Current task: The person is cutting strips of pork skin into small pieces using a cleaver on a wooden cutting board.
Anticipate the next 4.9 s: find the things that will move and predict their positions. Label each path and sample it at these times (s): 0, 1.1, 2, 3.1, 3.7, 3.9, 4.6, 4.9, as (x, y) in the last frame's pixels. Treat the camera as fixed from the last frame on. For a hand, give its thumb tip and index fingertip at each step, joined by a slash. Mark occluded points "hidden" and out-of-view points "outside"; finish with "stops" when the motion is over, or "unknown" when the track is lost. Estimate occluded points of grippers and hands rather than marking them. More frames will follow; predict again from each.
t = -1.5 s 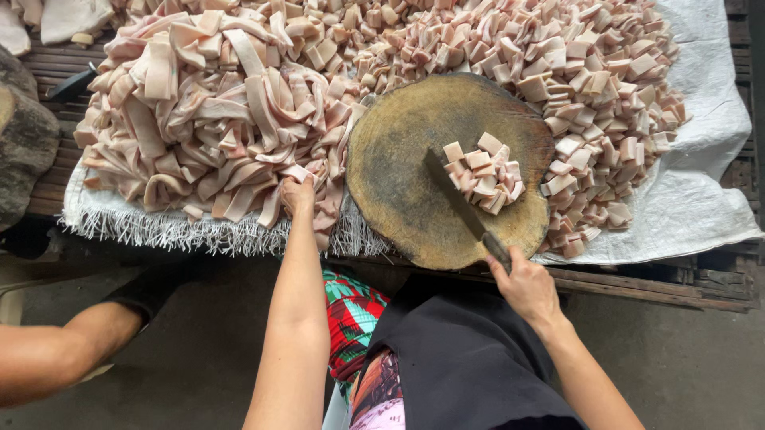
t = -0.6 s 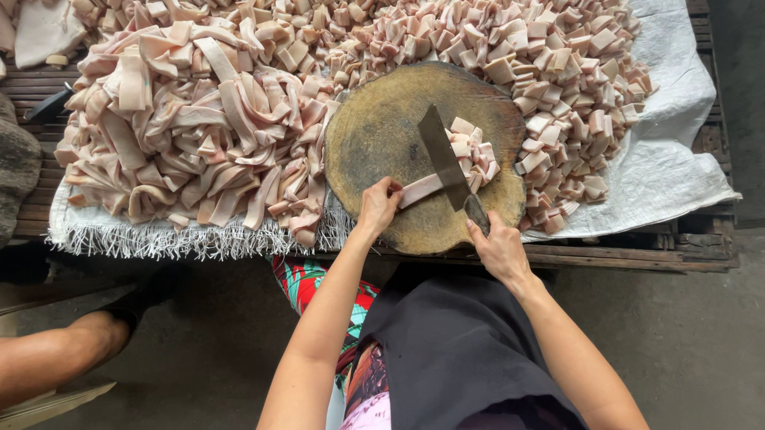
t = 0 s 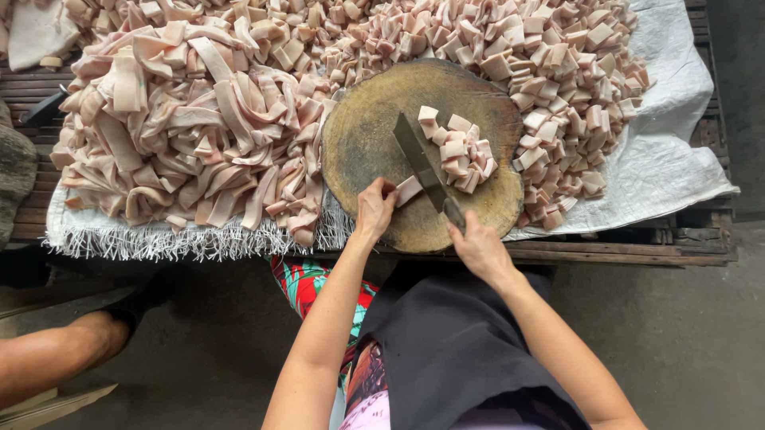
metal cleaver: (426, 168) (402, 171) (453, 161) (435, 155) (426, 157) (438, 119) (439, 103) (411, 167)
pork skin strip with red mark: hidden hidden (297, 155) (401, 191) (398, 189) (403, 187) stops
left hand: (395, 193)/(392, 189) (277, 191)/(273, 186) (307, 180)/(296, 169) (377, 196)/(370, 193) (379, 196)/(373, 193) (384, 194)/(379, 192) (389, 189)/(386, 188) (391, 187)/(386, 185)
right hand: (449, 225)/(463, 217) (438, 236)/(450, 233) (472, 218)/(489, 219) (458, 210)/(471, 212) (449, 212)/(463, 215) (462, 197)/(472, 198) (463, 196)/(474, 197) (432, 218)/(450, 213)

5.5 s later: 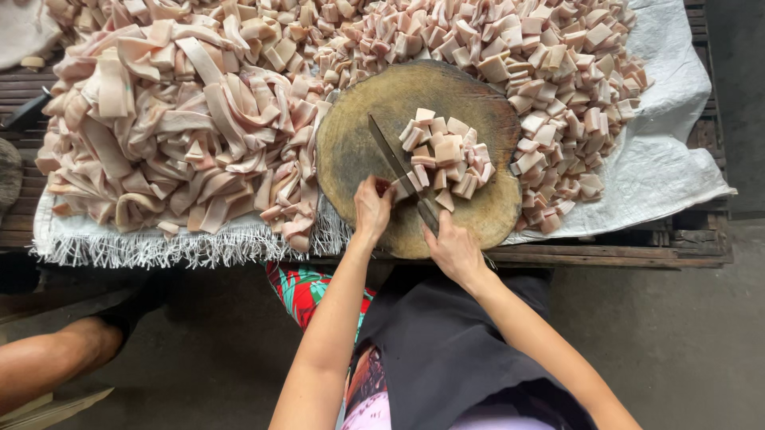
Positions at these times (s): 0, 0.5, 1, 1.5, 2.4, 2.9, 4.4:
metal cleaver: (400, 171) (402, 170) (441, 172) (439, 164) (403, 164) (400, 115) (446, 162)
short whitish pork skin strip: hidden hidden (268, 187) (337, 155) (400, 183) (398, 182) hidden
small heap of diced pork skin: (449, 155) (449, 155) (459, 151) (456, 150) (456, 150) (456, 150) (463, 145)
left hand: (391, 187)/(385, 184) (285, 187)/(283, 182) (272, 200)/(258, 198) (327, 176)/(327, 164) (384, 189)/(376, 186) (386, 187)/(383, 188) (292, 206)/(278, 205)
right hand: (422, 224)/(440, 216) (437, 236)/(450, 234) (467, 226)/(482, 232) (460, 220)/(473, 219) (427, 216)/(448, 188) (434, 208)/(444, 207) (470, 217)/(486, 216)

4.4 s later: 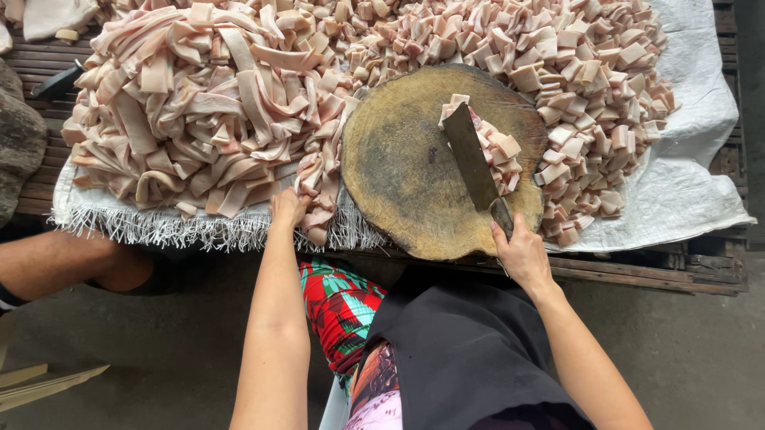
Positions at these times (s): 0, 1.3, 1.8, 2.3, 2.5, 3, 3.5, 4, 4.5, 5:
short tan pork skin strip: hidden (416, 160) (416, 156) (416, 156) (416, 156) (416, 156) (416, 156) (418, 158) (382, 127) (393, 132)
narrow pink pork skin strip: hidden (413, 191) (427, 181) stops
long twisted pork skin strip: hidden hidden hidden hidden hidden (302, 182) (397, 142) (451, 177) (451, 177) (445, 175)
small pork skin scrap: hidden hidden hidden (399, 125) (468, 82) stops
left hand: (311, 198)/(298, 195) (363, 151)/(348, 131) (375, 168)/(376, 156) (394, 132)/(382, 91) (351, 128)/(346, 99) (309, 186)/(310, 183) (399, 137)/(408, 129) (413, 177)/(404, 144) (384, 151)/(359, 132) (460, 166)/(449, 164)

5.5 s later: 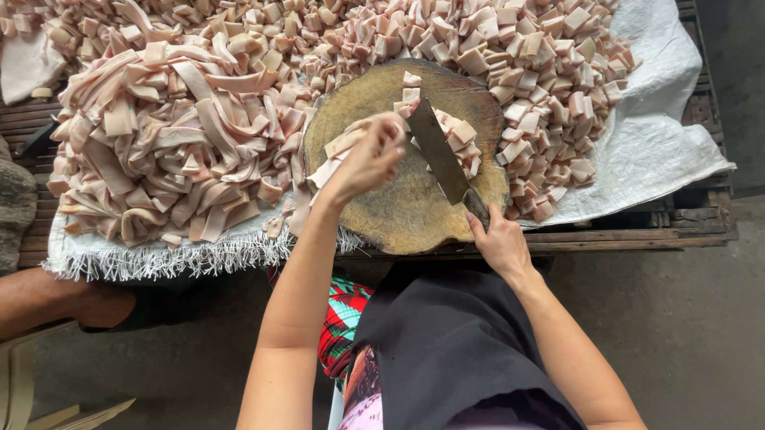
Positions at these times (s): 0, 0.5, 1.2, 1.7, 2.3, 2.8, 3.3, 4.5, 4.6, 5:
metal cleaver: (442, 159) (432, 150) (428, 190) (464, 119) (422, 168) (450, 111) (446, 147) (422, 161) (430, 161) (514, 140)
long twisted pork skin strip: (385, 135) (386, 175) (404, 175) (418, 175) (406, 187) (417, 181) (407, 190) (410, 184) (409, 184) hidden
small heap of diced pork skin: (455, 141) (455, 141) (455, 141) (485, 113) (468, 131) stops
left hand: (398, 155)/(395, 144) (358, 212)/(359, 193) (349, 158)/(347, 149) (400, 182)/(396, 166) (383, 195)/(379, 192) (404, 183)/(396, 182) (385, 197)/(381, 192) (400, 184)/(397, 179) (399, 183)/(397, 180) (465, 202)/(429, 159)
right hand: (469, 215)/(484, 210) (465, 222)/(475, 210) (459, 237)/(474, 234) (485, 171)/(503, 169) (442, 221)/(461, 213) (468, 196)/(482, 193) (467, 205)/(479, 204) (448, 217)/(461, 220) (455, 214)/(470, 211) (512, 211)/(529, 201)

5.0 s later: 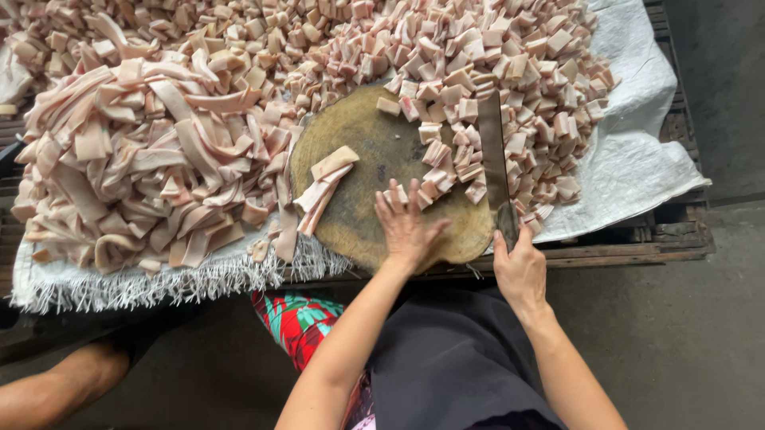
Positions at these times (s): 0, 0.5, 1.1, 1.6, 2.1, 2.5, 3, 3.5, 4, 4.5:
metal cleaver: (496, 161) (507, 121) (507, 81) (507, 90) (481, 158) (472, 167) (488, 157) (485, 172) (443, 153) (436, 173)
short tan pork skin strip: (335, 162) (335, 162) (335, 162) (335, 162) (335, 162) (335, 162) (335, 162) (353, 150) (423, 197) (416, 202)
small heap of diced pork skin: (452, 161) (457, 77) (439, 18) hidden hidden hidden hidden hidden hidden hidden
left hand: (450, 221)/(412, 179) (476, 134)/(476, 88) (422, 50)/(443, 22) (410, 4)/outside (408, 112)/(405, 84) (356, 75)/(361, 43) (330, 182)/(314, 158) (351, 158)/(352, 159) (407, 198)/(402, 196) (404, 198)/(400, 194)
right hand: (497, 233)/(514, 221) (506, 183)/(517, 179) (505, 139)/(519, 147) (514, 160)/(516, 162) (490, 217)/(504, 218) (483, 229)/(500, 224) (501, 223)/(509, 228) (491, 236)/(503, 237) (468, 228)/(479, 223) (458, 230)/(471, 230)

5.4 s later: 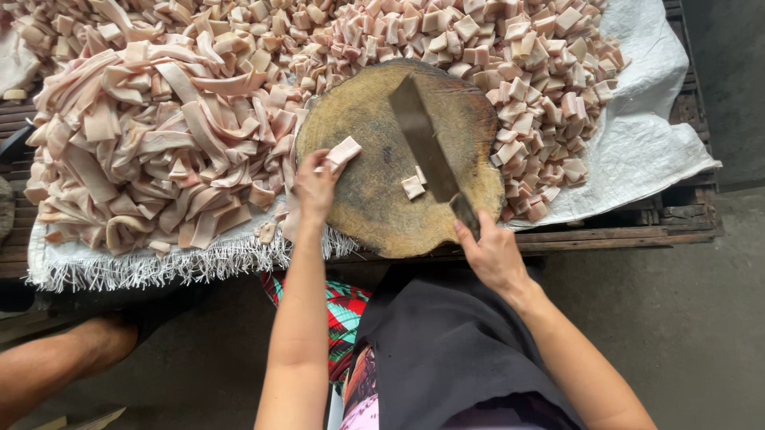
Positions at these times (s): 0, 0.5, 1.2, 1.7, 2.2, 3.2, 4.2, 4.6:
metal cleaver: (429, 149) (455, 161) (457, 154) (424, 157) (421, 126) (423, 156) (443, 162) (412, 114)
flat pale pork skin strip: (337, 156) (344, 159) (411, 180) (409, 184) (409, 181) (400, 185) hidden hidden
narrow pink pork skin strip: (325, 189) (325, 189) (325, 189) (325, 189) (325, 189) (325, 189) (392, 177) (391, 182)
left hand: (328, 161)/(325, 151) (325, 166)/(313, 154) (389, 183)/(380, 179) (388, 186)/(381, 182) (392, 183)/(386, 179) (386, 181)/(386, 172) (377, 185)/(368, 174) (374, 191)/(369, 186)
right hand: (458, 225)/(468, 228) (475, 217)/(493, 218) (475, 215)/(486, 212) (447, 214)/(464, 209) (442, 204)/(453, 206) (447, 211)/(456, 221) (462, 219)/(475, 219) (437, 201)/(452, 196)

